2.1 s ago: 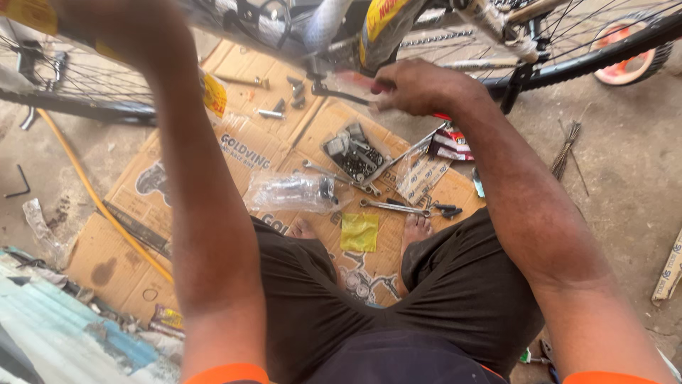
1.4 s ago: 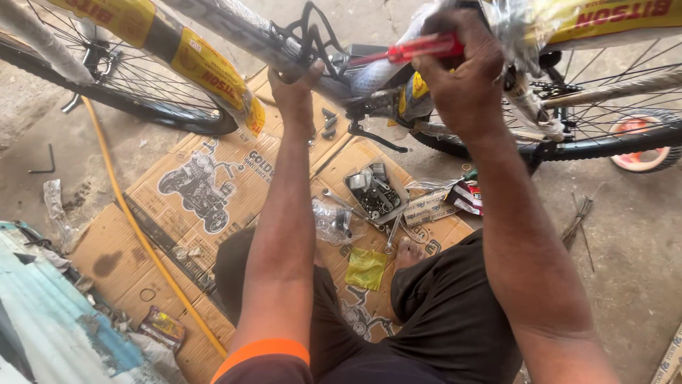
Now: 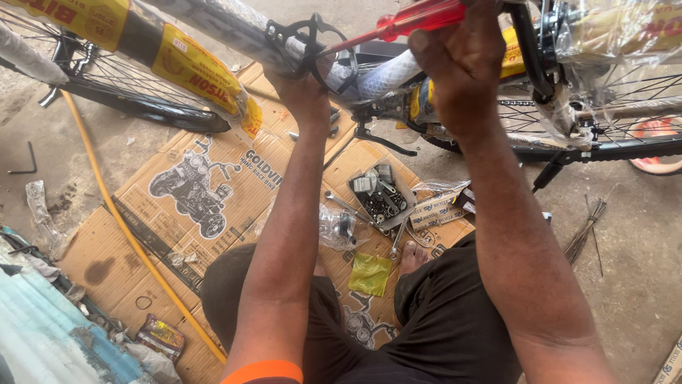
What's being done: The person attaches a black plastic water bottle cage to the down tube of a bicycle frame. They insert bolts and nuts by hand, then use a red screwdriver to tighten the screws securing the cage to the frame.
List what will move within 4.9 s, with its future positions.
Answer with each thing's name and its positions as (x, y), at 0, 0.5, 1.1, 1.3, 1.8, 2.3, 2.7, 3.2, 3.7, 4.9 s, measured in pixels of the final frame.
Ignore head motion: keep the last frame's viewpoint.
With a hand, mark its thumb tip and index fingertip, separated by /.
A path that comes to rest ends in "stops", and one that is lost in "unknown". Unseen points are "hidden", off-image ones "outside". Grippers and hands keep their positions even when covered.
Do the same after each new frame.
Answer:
left hand: (324, 54)/(277, 43) (325, 53)/(279, 43) (320, 53)/(278, 45) (323, 48)/(276, 42) (321, 52)/(278, 43) (322, 52)/(281, 43) (323, 52)/(283, 47) (323, 53)/(281, 48) (320, 54)/(283, 47) (323, 49)/(290, 57)
right hand: (423, 33)/outside (419, 20)/(428, 3) (417, 20)/outside (415, 21)/outside (408, 9)/outside (417, 26)/outside (406, 22)/outside (412, 11)/outside (403, 15)/outside (407, 13)/outside

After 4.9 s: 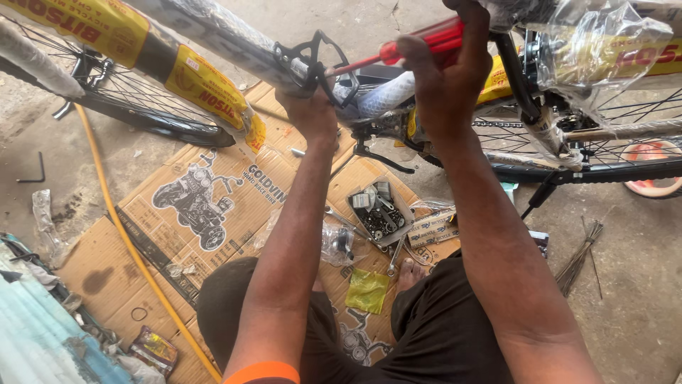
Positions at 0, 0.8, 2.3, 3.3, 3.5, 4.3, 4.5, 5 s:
right hand: (403, 40)/(441, 1) (409, 36)/(444, 1) (416, 29)/outside (417, 35)/(454, 1) (415, 39)/(448, 1) (411, 38)/(438, 5) (408, 29)/outside (419, 46)/(439, 9)

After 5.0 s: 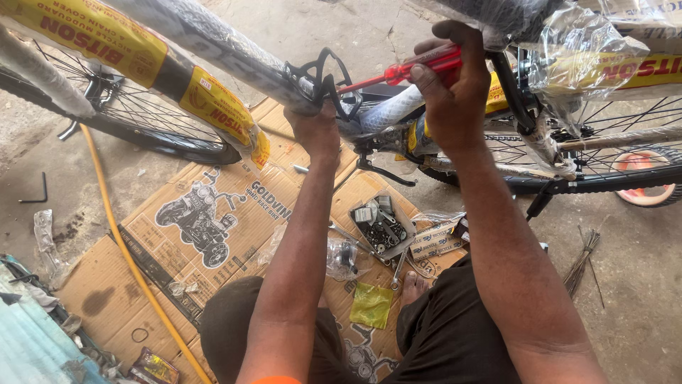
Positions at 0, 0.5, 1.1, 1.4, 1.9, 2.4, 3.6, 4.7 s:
red screwdriver: (403, 73) (403, 70) (400, 65) (395, 81) (392, 83) (393, 81) (390, 72) (388, 78)
left hand: (332, 93)/(302, 96) (336, 89)/(306, 96) (331, 96)/(308, 99) (330, 95)/(308, 100) (333, 92)/(318, 90) (330, 95)/(313, 100) (331, 96)/(307, 98) (333, 99)/(312, 102)
right hand: (419, 66)/(437, 32) (412, 63)/(442, 21) (409, 46)/(444, 23) (402, 53)/(429, 63) (401, 95)/(431, 64) (407, 99)/(420, 64) (399, 72)/(399, 55) (401, 79)/(397, 62)

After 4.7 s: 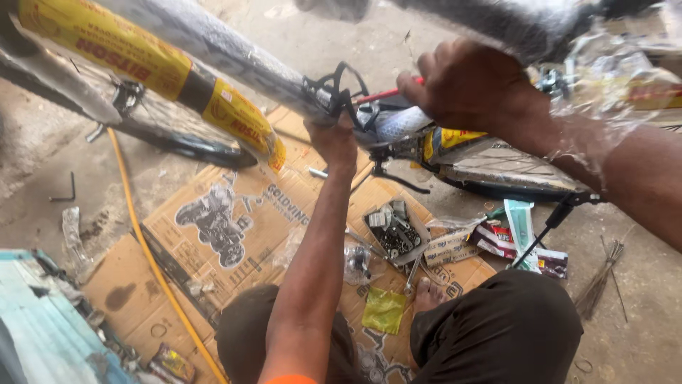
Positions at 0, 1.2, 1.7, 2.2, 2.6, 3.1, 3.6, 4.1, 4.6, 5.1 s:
red screwdriver: (405, 86) (404, 83) (396, 86) (398, 89) (406, 79) (425, 66) (406, 70) (388, 162) (382, 161) (425, 61)
left hand: (349, 104)/(328, 107) (352, 106)/(323, 110) (353, 104)/(324, 106) (314, 85)/(293, 79) (331, 84)/(300, 80) (336, 81)/(297, 77) (336, 81)/(296, 78) (334, 81)/(297, 77) (332, 86)/(298, 80) (331, 82)/(292, 73)
right hand: (419, 87)/(415, 70) (416, 91)/(420, 80) (398, 92)/(406, 81) (411, 102)/(412, 88) (409, 84)/(421, 73) (452, 63)/(467, 41) (443, 79)/(449, 45) (380, 125)/(378, 110) (401, 176)/(374, 177) (448, 64)/(497, 26)

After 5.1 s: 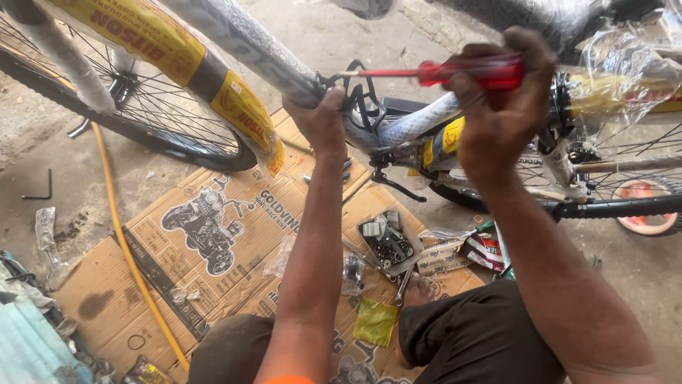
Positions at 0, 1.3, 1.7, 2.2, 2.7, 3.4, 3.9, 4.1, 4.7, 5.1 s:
red screwdriver: (437, 73) (419, 78) (414, 80) (414, 71) (413, 75) (412, 74) (407, 81) stops
left hand: (336, 90)/(295, 79) (340, 92)/(304, 86) (339, 92)/(306, 86) (339, 91)/(306, 86) (336, 93)/(303, 85) (334, 94)/(304, 88) (330, 98)/(303, 90) (330, 99)/(303, 93) stops
right hand: (458, 77)/(508, 43) (448, 82)/(465, 46) (445, 81)/(462, 45) (432, 73)/(467, 35) (433, 66)/(465, 38) (435, 58)/(458, 39) (421, 75)/(457, 35) (424, 76)/(447, 45) (423, 76)/(460, 46) (429, 70)/(455, 43)

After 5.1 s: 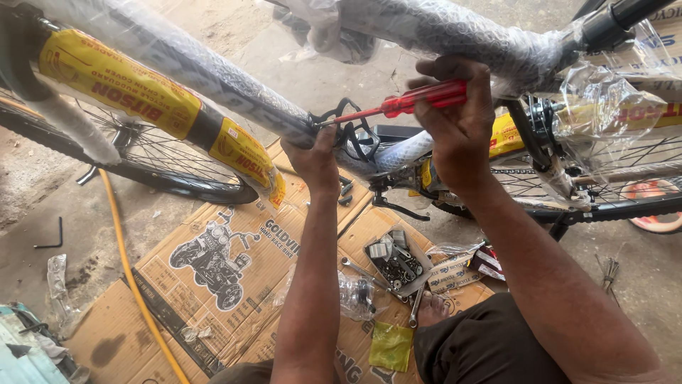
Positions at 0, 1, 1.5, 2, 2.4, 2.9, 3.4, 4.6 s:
right hand: (417, 95)/(439, 69) (411, 102)/(431, 67) (408, 99)/(433, 65) (405, 92)/(430, 62) (397, 91)/(430, 56) (397, 90)/(435, 52) (430, 94)/(449, 75) (413, 107)/(439, 72)

